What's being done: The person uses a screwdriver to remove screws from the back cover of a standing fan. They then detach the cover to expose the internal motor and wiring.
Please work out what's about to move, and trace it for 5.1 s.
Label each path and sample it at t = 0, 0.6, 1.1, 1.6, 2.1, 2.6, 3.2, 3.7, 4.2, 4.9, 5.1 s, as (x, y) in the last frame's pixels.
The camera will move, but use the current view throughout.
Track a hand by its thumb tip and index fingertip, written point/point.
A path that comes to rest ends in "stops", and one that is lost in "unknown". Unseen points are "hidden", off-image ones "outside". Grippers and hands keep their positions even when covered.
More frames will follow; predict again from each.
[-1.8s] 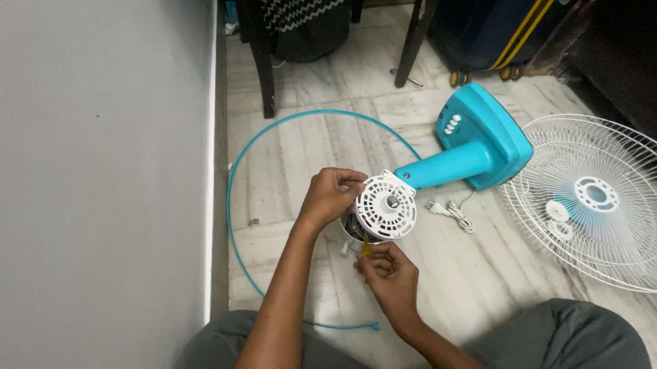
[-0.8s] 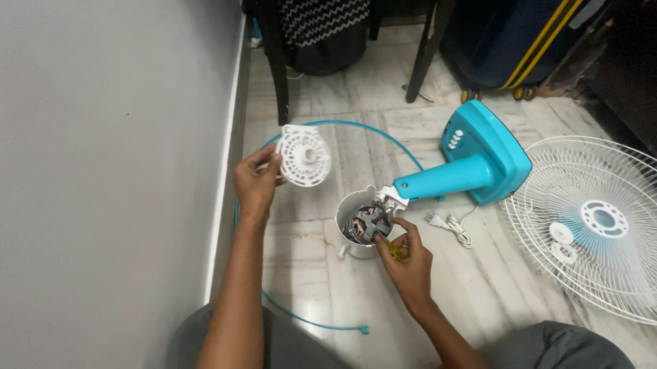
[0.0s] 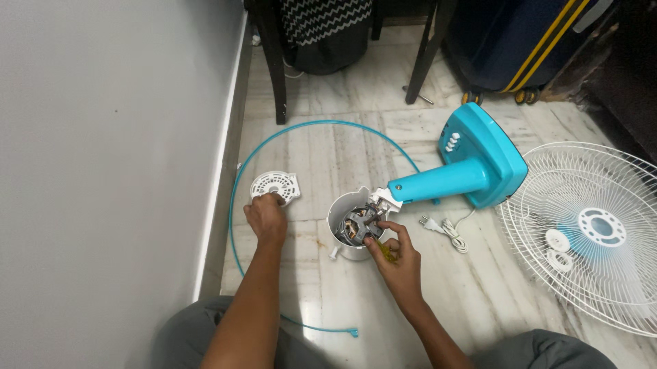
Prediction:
yellow-handled screwdriver: (385, 250) (387, 250) (418, 242) (474, 209) (461, 221) (466, 223) (483, 252) (474, 263) (449, 256) (421, 240) (418, 236)
turquoise fan body with motor: (441, 181) (442, 179) (445, 182) (442, 174) (440, 177) (436, 190) (452, 223) (454, 232) stops
left hand: (272, 208)/(281, 202) (282, 204)/(285, 190) (391, 224)/(383, 203) (384, 214)/(357, 183) (374, 205)/(362, 183) (335, 192)/(339, 181) (352, 216)/(363, 201) (357, 223)/(371, 208) (367, 245)/(373, 212) (342, 264)/(368, 206) (340, 264)/(367, 207)
right hand: (368, 241)/(379, 226) (369, 242)/(381, 225) (407, 226)/(407, 234) (451, 196)/(452, 206) (468, 177)/(454, 190) (463, 195)/(449, 204) (482, 223)/(464, 234) (484, 233)/(465, 241) (429, 244)/(436, 247) (416, 244)/(415, 226) (411, 240)/(410, 222)

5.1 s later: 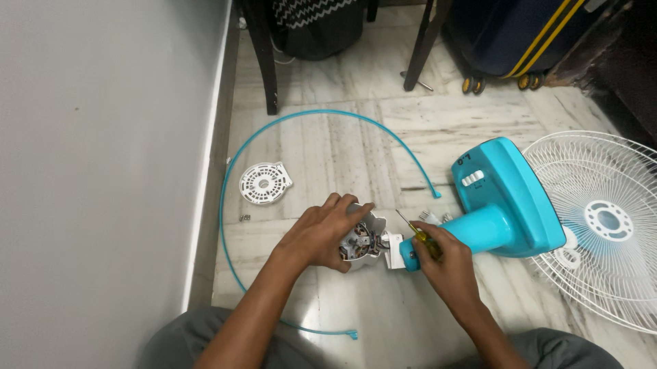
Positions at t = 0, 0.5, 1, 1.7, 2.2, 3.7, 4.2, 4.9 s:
yellow-handled screwdriver: (423, 237) (462, 264) (458, 242) (453, 239) (451, 239) (444, 241) (439, 235) (436, 234)
turquoise fan body with motor: (462, 233) (454, 240) (444, 227) (438, 226) (437, 223) (433, 222) stops
left hand: (340, 268)/(369, 206) (340, 262)/(367, 200) (334, 250)/(346, 185) (348, 249)/(346, 181) (358, 213)/(345, 179) (327, 186)/(335, 172) (335, 190)/(340, 179) (339, 193)/(345, 181)
right hand: (416, 242)/(415, 222) (445, 271)/(440, 217) (432, 253)/(445, 211) (426, 250)/(440, 212) (422, 247)/(441, 211) (419, 247)/(434, 209) (429, 245)/(433, 204) (430, 243)/(434, 199)

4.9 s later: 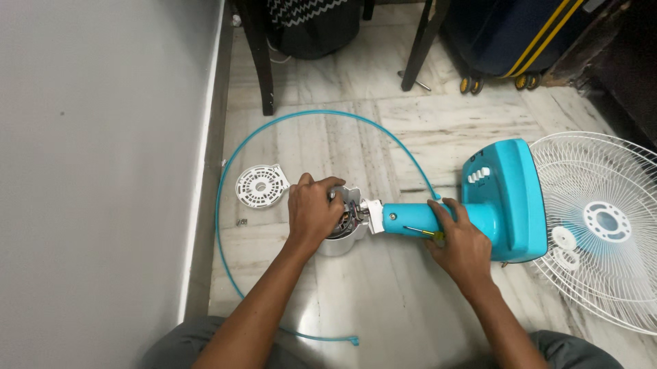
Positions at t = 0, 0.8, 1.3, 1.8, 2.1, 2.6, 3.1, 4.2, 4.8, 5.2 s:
yellow-handled screwdriver: (434, 235) (461, 230) (586, 237) (580, 237) (566, 235) (484, 235) (440, 240) (447, 222) (444, 224) (441, 221)
turquoise fan body with motor: (433, 218) (438, 230) (450, 229) (449, 229) (449, 228) (446, 227) (442, 229) (434, 227) stops
left hand: (336, 196)/(342, 184) (366, 237)/(345, 188) (371, 250)/(354, 186) (372, 244)/(361, 191) (348, 270)/(344, 183) (338, 256)/(335, 184) (339, 258)/(334, 187) (392, 245)/(391, 252) (384, 235)/(373, 234) (358, 247)/(350, 191)
right hand: (428, 244)/(431, 200) (452, 233)/(453, 226) (565, 231)/(571, 225) (558, 223)/(557, 227) (527, 218)/(542, 211) (456, 235)/(466, 213) (427, 251)/(432, 211) (429, 236)/(440, 201) (431, 245)/(433, 207) (429, 248)/(434, 208)

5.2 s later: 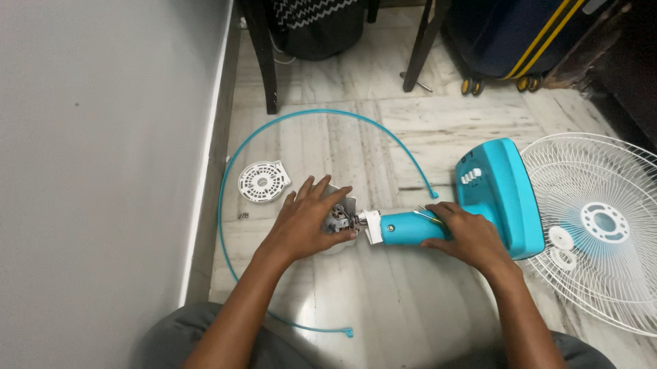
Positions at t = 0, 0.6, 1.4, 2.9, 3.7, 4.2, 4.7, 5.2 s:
yellow-handled screwdriver: (435, 220) (420, 224) (423, 235) (378, 269) stops
turquoise fan body with motor: (426, 227) (417, 226) (408, 222) (422, 210) (423, 203) (424, 198) (420, 196) (425, 193)
white wing knob bolt: hidden hidden (367, 208) (367, 208) (368, 185) (368, 174) (367, 171) (365, 161)
left hand: (352, 244)/(346, 189) (316, 198)/(314, 176) (308, 194)/(312, 182) (335, 210)/(332, 185) (328, 206)/(332, 191) stops
right hand: (424, 247)/(429, 208) (408, 249)/(420, 207) (421, 241)/(420, 206) (388, 276)/(381, 264) (375, 209)/(389, 188) (393, 201)/(384, 188) (394, 187)/(394, 180) (391, 198)/(380, 172)

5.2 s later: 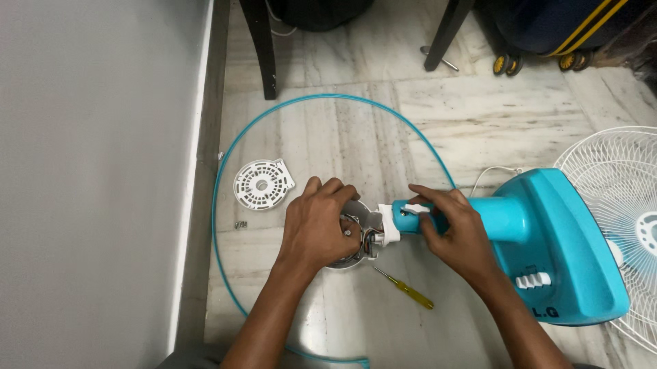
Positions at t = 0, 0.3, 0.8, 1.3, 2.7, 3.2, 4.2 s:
white wing knob bolt: (416, 209) (414, 209) (415, 211) (423, 210) (425, 220) stops
right hand: (425, 217)/(412, 184) (428, 204)/(429, 183) (422, 217)/(417, 186) (408, 216)/(421, 198) (420, 216)/(413, 186) (413, 209)/(426, 195) (406, 216)/(423, 197)

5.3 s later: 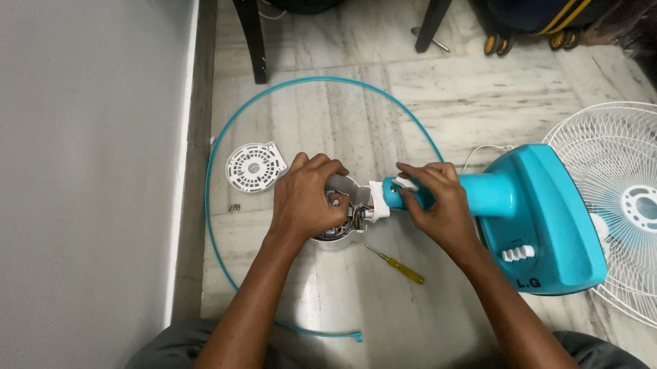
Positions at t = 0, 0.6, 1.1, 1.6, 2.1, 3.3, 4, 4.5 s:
turquoise fan body with motor: (460, 194) (458, 194) (458, 194) (459, 195) (459, 194) (458, 196) (466, 206) (446, 216)
white wing knob bolt: (406, 183) (409, 183) (401, 187) (407, 182) (405, 185) (415, 177) (416, 218) (352, 271)
left hand: (335, 199)/(342, 179) (333, 199)/(342, 180) (335, 199)/(343, 179) (334, 199)/(343, 180) (335, 199)/(342, 179) (335, 199)/(343, 180) (372, 227)/(349, 179) (329, 234)/(331, 180)
right hand: (401, 195)/(399, 164) (392, 197)/(422, 157) (410, 201)/(395, 157) (387, 205)/(413, 161) (391, 202)/(404, 161) (414, 186)/(411, 166) (419, 232)/(418, 210) (350, 276)/(357, 262)

